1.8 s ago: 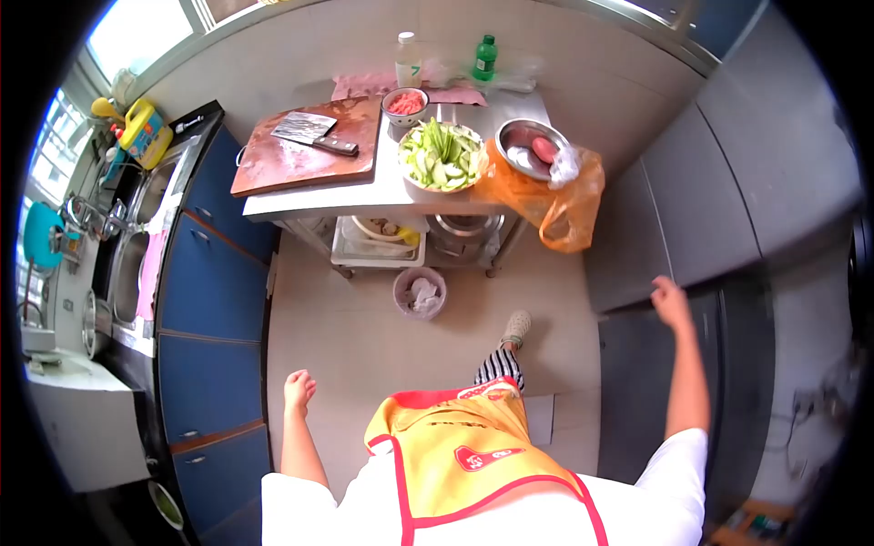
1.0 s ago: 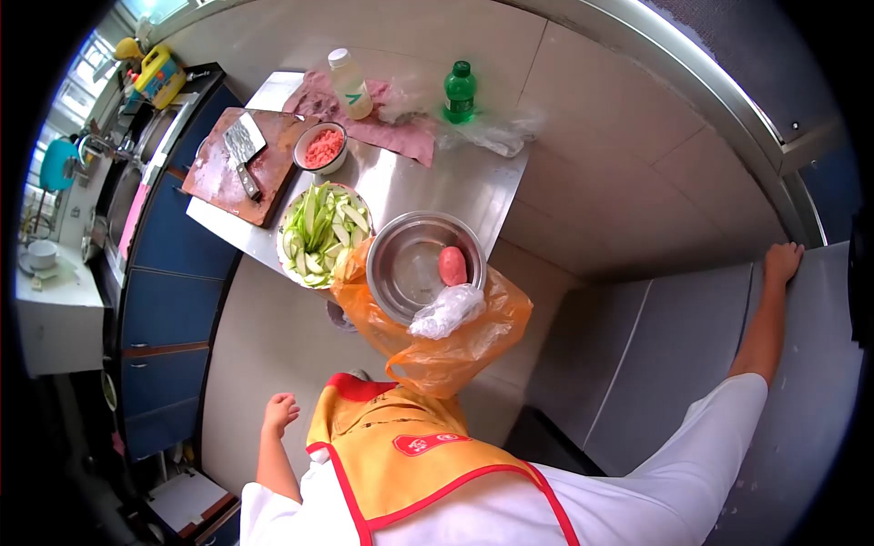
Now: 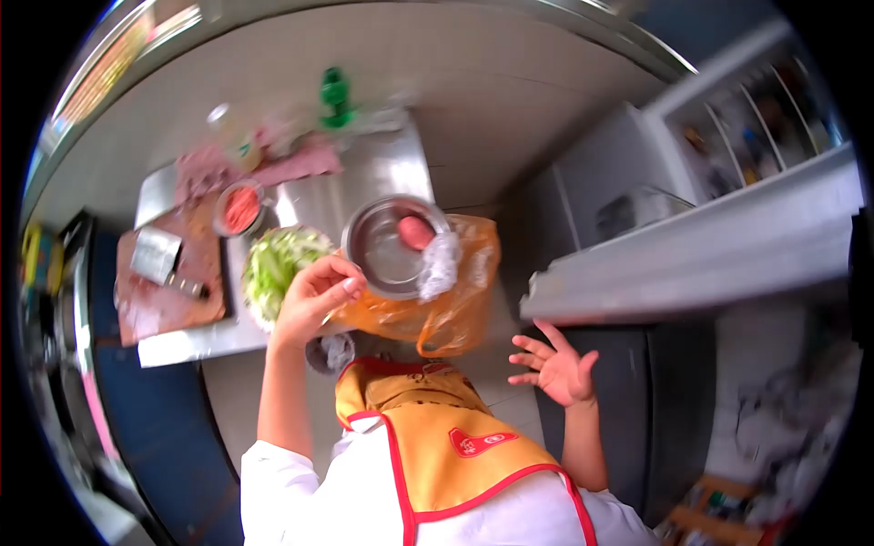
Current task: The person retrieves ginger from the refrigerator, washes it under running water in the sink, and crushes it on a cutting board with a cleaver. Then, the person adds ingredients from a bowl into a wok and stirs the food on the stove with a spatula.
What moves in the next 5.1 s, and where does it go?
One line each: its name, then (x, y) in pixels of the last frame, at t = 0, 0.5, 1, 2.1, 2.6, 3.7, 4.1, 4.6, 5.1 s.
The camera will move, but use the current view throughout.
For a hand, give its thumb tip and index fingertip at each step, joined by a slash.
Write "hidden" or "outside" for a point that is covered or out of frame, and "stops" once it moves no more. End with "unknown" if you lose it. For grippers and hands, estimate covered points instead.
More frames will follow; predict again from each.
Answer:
gray upper refrigerator door: (710, 253) (769, 438) (747, 452) (735, 466) (733, 468) (730, 466) (732, 468) (749, 415) (749, 415)
yellow mesh bag of ginger: hidden (724, 324) (729, 341) (732, 330) (710, 359) (758, 356) (748, 361) (750, 358) (712, 272)
squeeze bottle with orange cap: hidden (708, 352) (708, 352) (757, 382) (746, 408) (746, 408) (746, 408) (746, 408) (736, 391)
left hand: (354, 283)/(356, 280) (589, 337)/(595, 331) (716, 347)/(736, 342) (751, 336)/(754, 335) (692, 372)/(721, 365) (746, 366)/(782, 363) (732, 375)/(770, 367) (734, 377)/(774, 367) (728, 276)/(735, 241)
right hand: (591, 352)/(537, 322) (621, 458)/(603, 435) (631, 474)/(624, 450) (635, 482)/(632, 465) (635, 481)/(631, 468) (636, 480)/(632, 475) (660, 517)/(660, 509) (717, 440)/(748, 423) (736, 416)/(757, 403)

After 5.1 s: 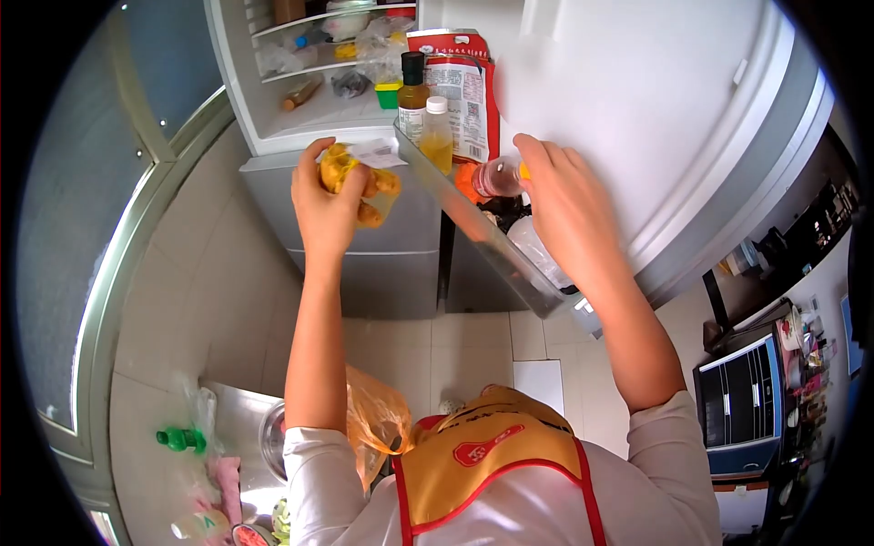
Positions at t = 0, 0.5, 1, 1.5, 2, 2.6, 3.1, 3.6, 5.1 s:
yellow mesh bag of ginger: (361, 182) (377, 256) (358, 311) (322, 368) (285, 416) (297, 499) (312, 445) (308, 496) (304, 465)
squeeze bottle with orange cap: (503, 176) (506, 182) (526, 201) stops
left hand: (363, 168)/(334, 144) (333, 226)/(362, 205) (297, 291)/(339, 267) (314, 422)/(310, 350) (296, 458)/(274, 413) (252, 497)/(250, 485) (284, 478)/(300, 425) (305, 518)/(271, 445) (265, 465)/(270, 422)
right hand: (533, 183)/(526, 150) (547, 179)/(529, 163) (458, 344)/(446, 293) (371, 333)/(378, 338) (311, 357)/(317, 366) (366, 508)/(351, 500) (294, 439)/(272, 418) (344, 477)/(328, 483) (241, 467)/(239, 464)

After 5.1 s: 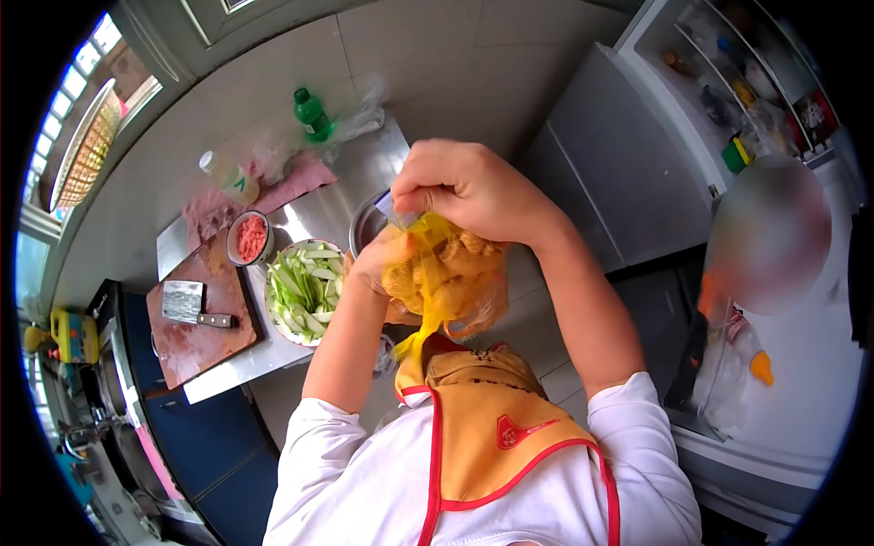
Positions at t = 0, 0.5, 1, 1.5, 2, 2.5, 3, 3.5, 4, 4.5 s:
gray upper refrigerator door: (778, 344) (778, 344) (778, 344) (778, 344) (778, 344) (778, 344) (784, 412) (790, 283) (707, 90) (707, 90)
yellow mesh bag of ginger: (444, 266) (408, 167) (393, 164) (411, 165) (416, 127) (792, 223) (767, 304) (731, 203) hidden hidden
large knobby ginger root: hidden hidden hidden (453, 206) (439, 291) (561, 373) (634, 491) (624, 433) (439, 366) (317, 500)
left hand: (408, 221)/(450, 202) (407, 128)/(401, 115) (392, 122)/(386, 115) (411, 96)/(407, 84) (416, 70)/(411, 62) (814, 200)/(815, 176) (752, 315)/(785, 303) (600, 198)/(607, 165) (442, 389)/(424, 353) (322, 515)/(311, 492)
right hand: (406, 198)/(408, 193) (448, 195)/(405, 210) (435, 194)/(392, 204) (440, 193)/(394, 202) (423, 239)/(398, 259) (559, 325)/(544, 341) (657, 477)/(647, 479) (629, 382)/(619, 369) (466, 324)/(445, 326) (317, 490)/(315, 487)

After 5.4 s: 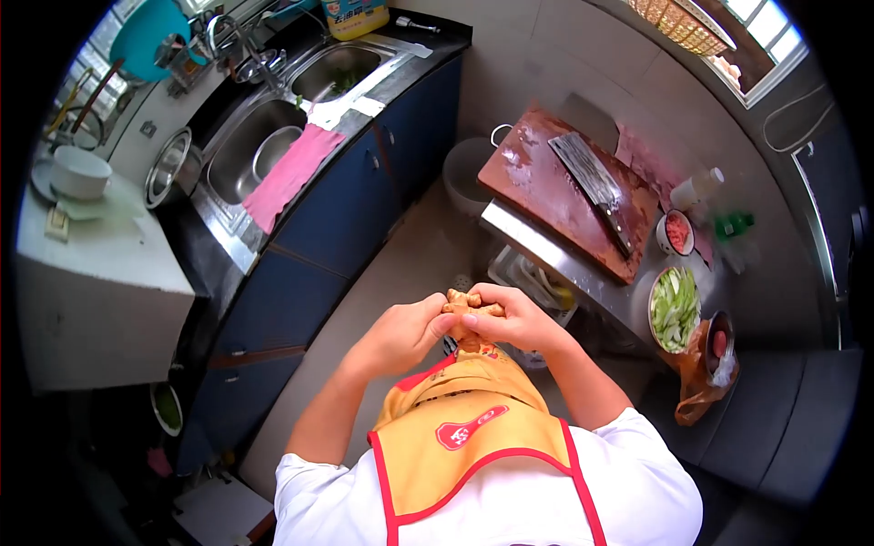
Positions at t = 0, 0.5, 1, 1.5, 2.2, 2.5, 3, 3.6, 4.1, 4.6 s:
large knobby ginger root: (468, 314) (531, 137) (561, 127) (583, 120) hidden hidden hidden hidden hidden hidden
small ginger pieces: hidden (488, 120) (538, 119) (525, 96) (299, 108) (263, 110) (258, 115) (257, 118) hidden hidden
left hand: (456, 315)/(440, 318) (487, 109)/(492, 131) (548, 123)/(535, 122) (521, 86)/(527, 98) (294, 103)/(297, 96) (257, 111)/(261, 104) (253, 116)/(258, 108) (251, 119)/(255, 111) stops
right hand: (467, 318)/(464, 314) (532, 137)/(526, 140) (556, 133)/(556, 128) (588, 121)/(584, 118) (563, 78)/(566, 74) (308, 56)/(308, 49) (286, 57)/(285, 59) (281, 55)/(281, 49) (244, 121)/(250, 124) (250, 118)/(258, 123)

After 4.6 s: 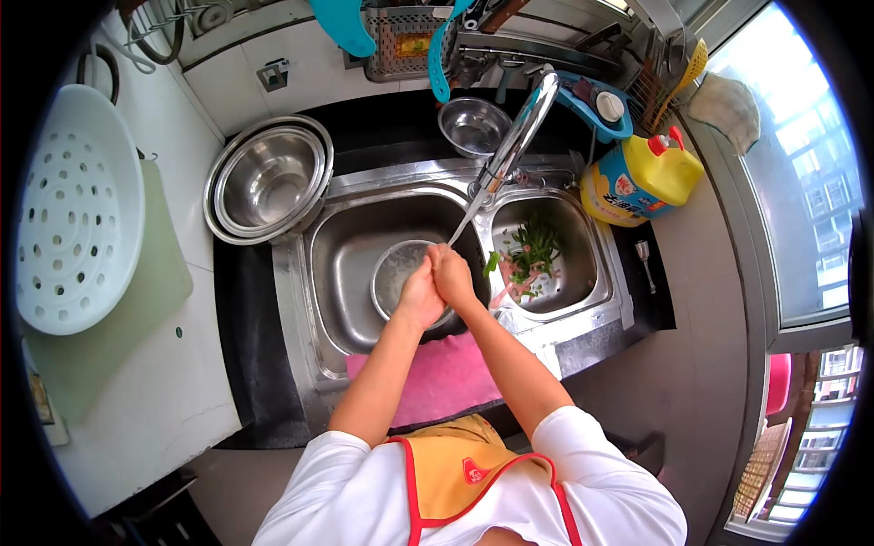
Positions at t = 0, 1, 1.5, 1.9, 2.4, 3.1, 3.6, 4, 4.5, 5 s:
small ginger pieces: hidden (432, 265) (442, 264) (438, 262) (447, 261) hidden hidden (439, 252) (451, 262) (443, 260)
left hand: (425, 256)/(447, 251) (419, 247)/(435, 247) (440, 240)/(449, 250) (437, 246)/(438, 258) (442, 238)/(451, 253) (434, 252)/(453, 246) (439, 253)/(453, 244) (431, 240)/(441, 238) (451, 238)/(454, 252) (447, 246)/(458, 251)
right hand: (432, 249)/(434, 259) (460, 232)/(436, 240) (451, 251)/(443, 242) (446, 260)/(439, 250) (454, 257)/(448, 247) (438, 242)/(446, 248) (438, 234)/(446, 247) (493, 219)/(468, 225) (540, 191)/(547, 181) (536, 187)/(544, 175)

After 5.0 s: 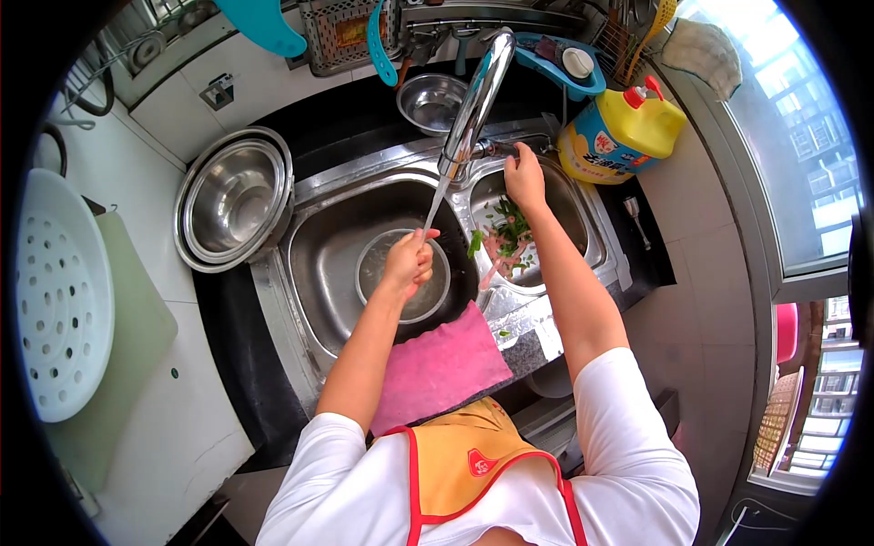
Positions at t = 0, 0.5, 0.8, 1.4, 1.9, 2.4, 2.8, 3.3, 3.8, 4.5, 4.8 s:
chrome faucet handle: (508, 149) (506, 149) (504, 147) (502, 151) (500, 153) (516, 169) stops
steel cleaver with dark handle: hidden hidden hidden hidden hidden (638, 476) (638, 476) (630, 474) (656, 506) (591, 491) (587, 482)
left hand: (424, 234)/(436, 237) (422, 236)/(434, 236) (422, 226)/(429, 237) (425, 220)/(435, 222) (414, 217)/(413, 244) (365, 219)/(365, 235) (343, 219)/(337, 229) (412, 194)/(412, 202) (423, 221)/(417, 220) (604, 486)/(613, 476) (593, 432)/(598, 426)
right hand: (509, 157)/(517, 144) (508, 156)/(515, 142) (506, 154)/(513, 140) (507, 159)/(511, 144) (494, 168)/(501, 149) (503, 358)/(495, 344) (630, 502)/(639, 495) (618, 518)/(626, 514) (652, 538)/(641, 539) (564, 519)/(562, 523) (560, 512)/(561, 519)

